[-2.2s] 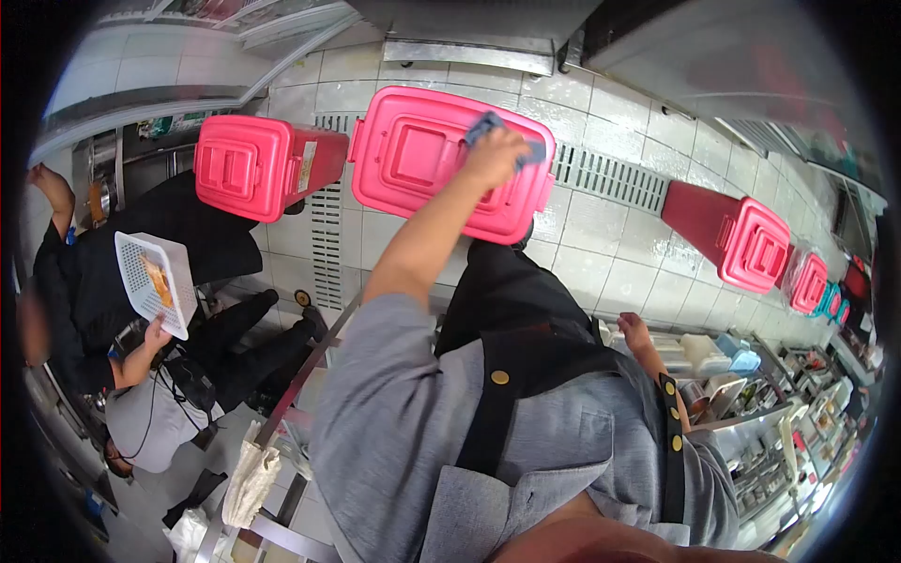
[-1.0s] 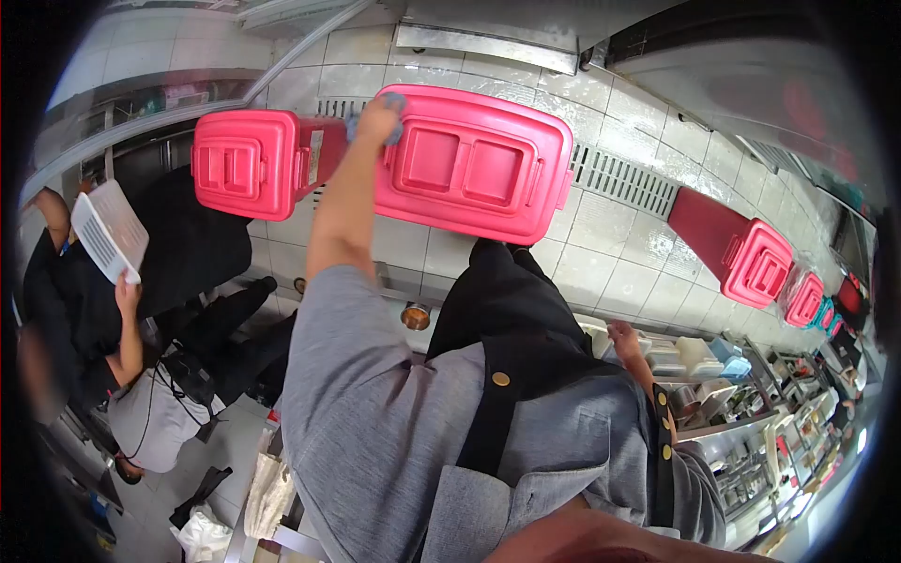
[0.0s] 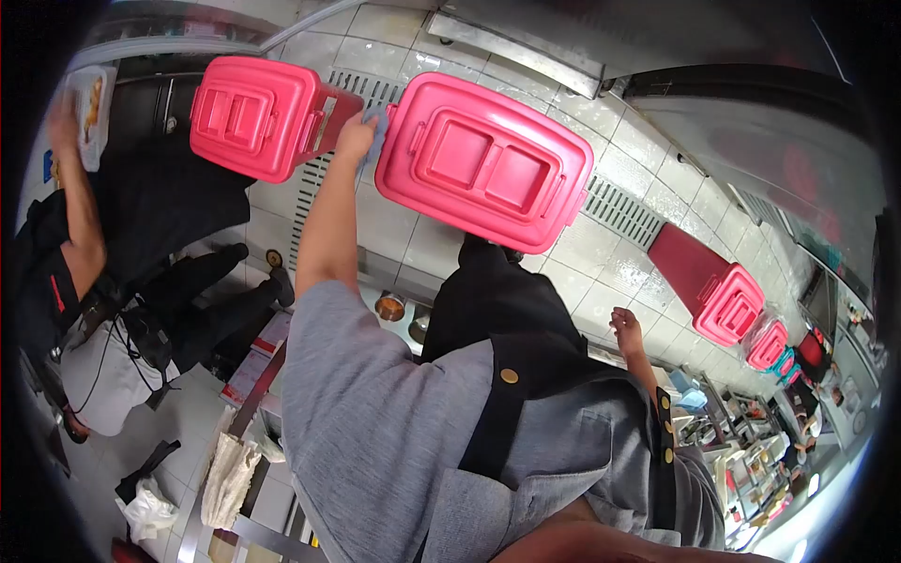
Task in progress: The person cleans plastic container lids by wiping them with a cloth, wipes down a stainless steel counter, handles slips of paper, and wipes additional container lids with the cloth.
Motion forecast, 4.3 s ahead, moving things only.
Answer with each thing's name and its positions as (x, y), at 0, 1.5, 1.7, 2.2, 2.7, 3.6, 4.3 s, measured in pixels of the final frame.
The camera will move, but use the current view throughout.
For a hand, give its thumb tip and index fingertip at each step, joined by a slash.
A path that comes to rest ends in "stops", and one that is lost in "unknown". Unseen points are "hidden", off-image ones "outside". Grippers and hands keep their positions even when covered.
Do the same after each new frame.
blue-grey cloth: (373, 135) (563, 243) (474, 266) (515, 241) (500, 236) (486, 250) (474, 244)
left hand: (379, 119)/(380, 112) (568, 268)/(574, 258) (476, 259)/(472, 254) (535, 242)/(519, 226) (516, 245)/(514, 225) (462, 244)/(449, 232) (450, 243)/(449, 237)
right hand: (613, 314)/(614, 309) (684, 330)/(682, 325) (684, 334)/(682, 328) (688, 325)/(687, 319) (690, 327)/(689, 322) (681, 325)/(680, 321) (674, 311)/(673, 305)

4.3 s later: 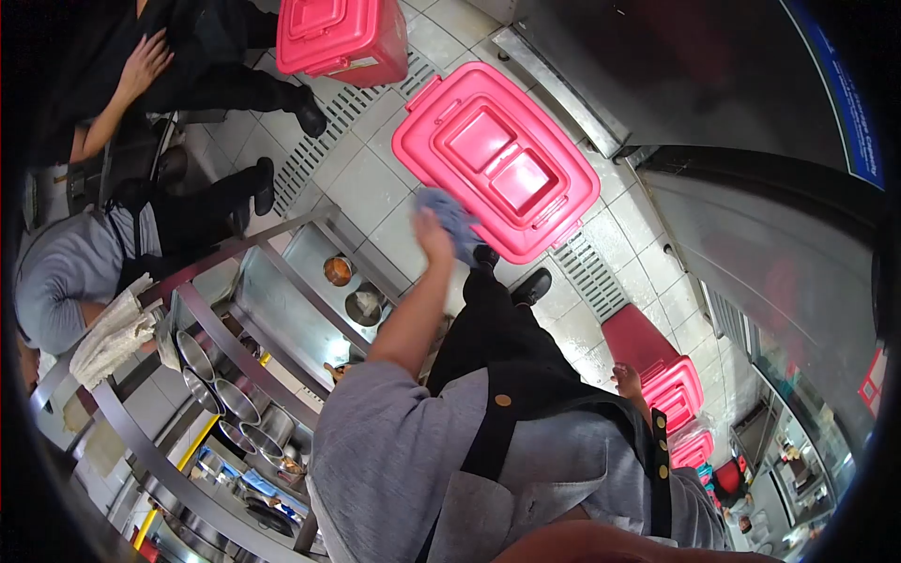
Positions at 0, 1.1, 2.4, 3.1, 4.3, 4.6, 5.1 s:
blue-grey cloth: (448, 221) (563, 232) (475, 229) outside outside (363, 16) (294, 58)
left hand: (427, 208)/(427, 206) (541, 271)/(552, 264) (474, 197)/(452, 189) outside (366, 3)/(369, 2) (361, 33)/(365, 28) (297, 59)/(293, 52)
right hand: (615, 370)/(615, 365) (612, 400)/(612, 396) (580, 205)/(580, 194) (605, 149)/(610, 139) (502, 281)/(500, 288) (489, 247)/(489, 257) (500, 260)/(499, 272)

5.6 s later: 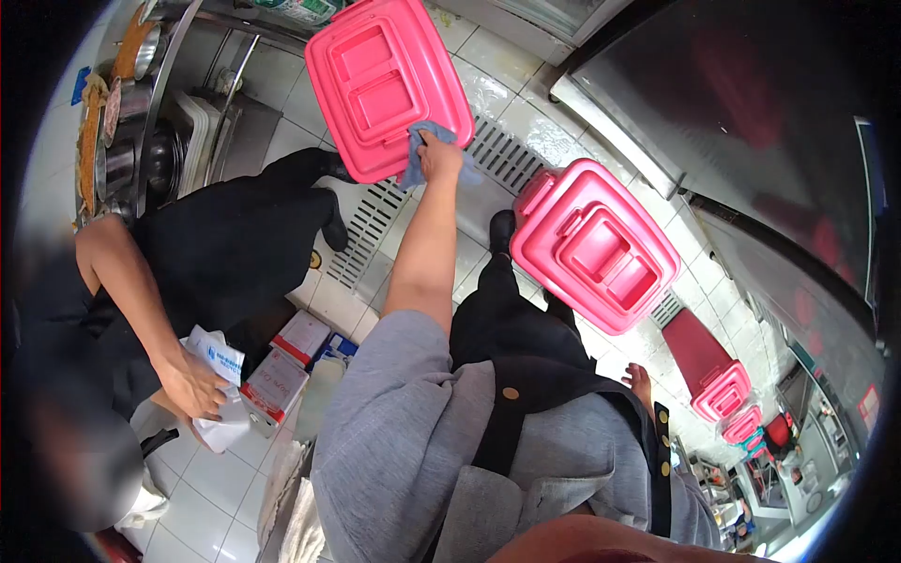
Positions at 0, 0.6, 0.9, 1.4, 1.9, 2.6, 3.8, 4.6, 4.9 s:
blue-grey cloth: (427, 149) (476, 159) (640, 314) (731, 382) (745, 390) (747, 397) (747, 397) (698, 412) (721, 425)
left hand: (450, 144)/(418, 131) (490, 170)/(491, 145) (655, 291)/(654, 297) (734, 384)/(735, 375) (742, 394)/(750, 387) (741, 409)/(741, 401) (742, 402)/(743, 398) (699, 412)/(697, 411) (711, 427)/(709, 426)
right hand: (635, 364)/(629, 363) (634, 384)/(627, 383) (646, 386)/(641, 382) (646, 443)/(642, 440) (623, 451)/(616, 449) (647, 455)/(643, 453) (648, 462)/(643, 459) (661, 469)/(659, 464) (649, 461)/(646, 457)

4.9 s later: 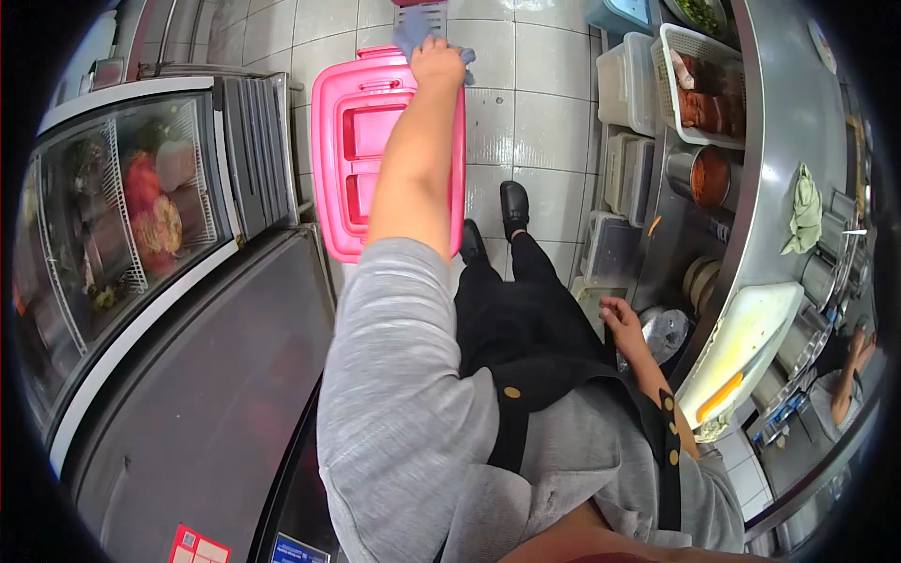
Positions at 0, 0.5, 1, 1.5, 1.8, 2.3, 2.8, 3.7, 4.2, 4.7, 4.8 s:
blue-grey cloth: (427, 35) (441, 262) (331, 251) (378, 254) (440, 250) (346, 208) (356, 190) (231, 199) (319, 157) (307, 145) (254, 151)
left hand: (458, 70)/(464, 60) (425, 290)/(430, 284) (352, 241)/(330, 244) (352, 252)/(358, 238) (424, 253)/(413, 249) (369, 182)/(371, 188) (379, 216)/(364, 208) (220, 219)/(230, 192) (370, 162)/(352, 155) (266, 149)/(279, 132) (230, 180)/(242, 161)
right hand: (602, 312)/(601, 302) (588, 327)/(587, 318) (593, 319)/(592, 309) (606, 283)/(603, 268) (610, 264)/(605, 250) (621, 236)/(618, 222) (622, 222)/(618, 208) (630, 220)/(627, 206) (651, 233)/(648, 220) (645, 229)/(642, 213) (647, 225)/(645, 211)

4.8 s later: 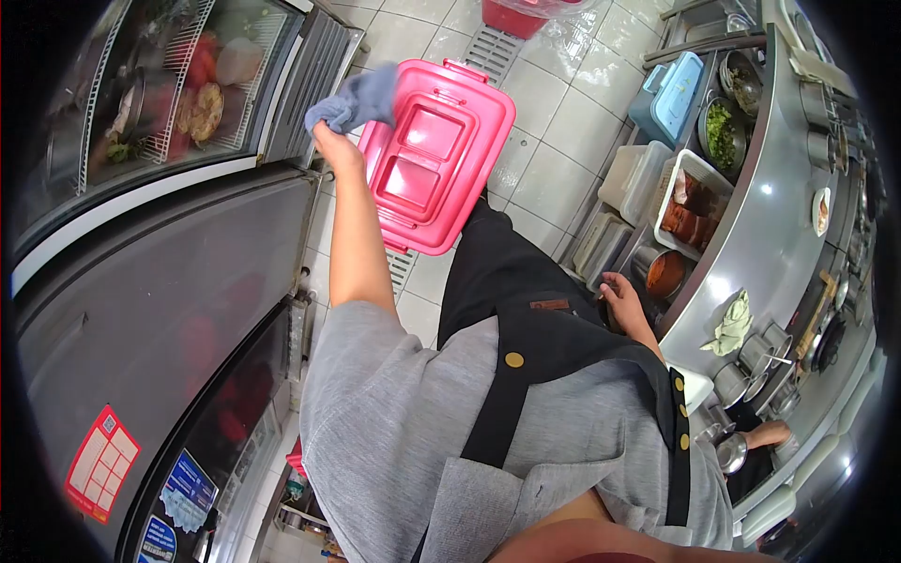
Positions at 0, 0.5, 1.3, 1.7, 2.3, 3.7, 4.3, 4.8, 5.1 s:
blue-grey cloth: (355, 103) (412, 139) (419, 85) (435, 92) (463, 180) (357, 192) (388, 206) (395, 212) (440, 225)
left hand: (323, 113)/(341, 105) (463, 137)/(451, 130) (433, 93)/(424, 88) (438, 108)/(441, 93) (442, 228)/(442, 224) (384, 206)/(374, 188) (382, 181)/(387, 173) (390, 209)/(383, 203) (431, 216)/(432, 219)
right hand: (602, 287)/(605, 277) (602, 287)/(603, 276) (602, 300)/(604, 290) (606, 303)/(607, 292) (601, 308)/(603, 295) (583, 291)/(585, 281) (583, 299)/(586, 289) (593, 291)/(596, 280) (591, 296)/(593, 284)

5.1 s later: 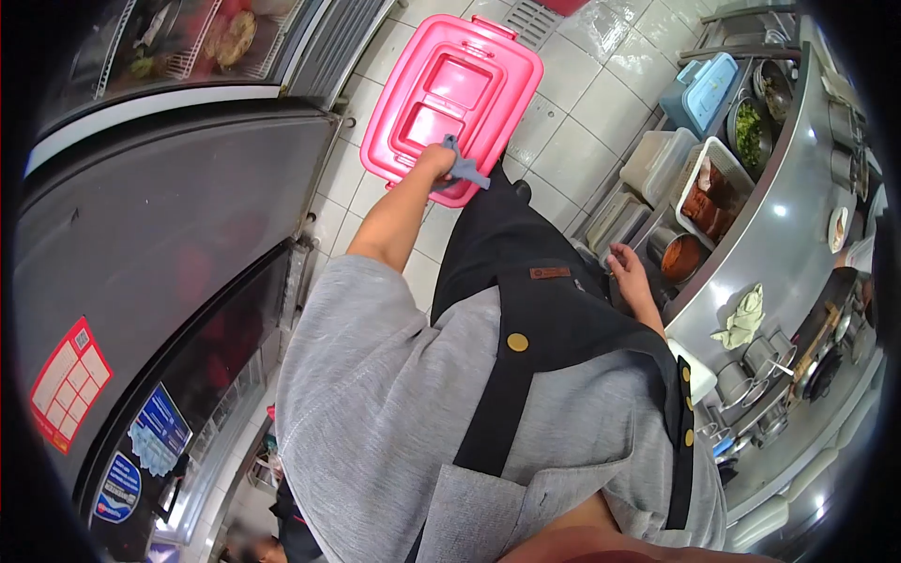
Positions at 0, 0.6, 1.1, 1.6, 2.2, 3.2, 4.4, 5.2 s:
blue-grey cloth: (462, 166) (379, 176) (389, 235) (535, 149) outside hidden outside outside
left hand: (453, 155)/(453, 160) (400, 177)/(379, 162) (364, 219)/(374, 207) (526, 156)/(536, 150) outside unknown
right hand: (609, 259)/(611, 248) (616, 239)/(618, 230) (612, 236)/(614, 225) (623, 197)/(629, 169) (724, 12)/(719, 9) outside outside outside

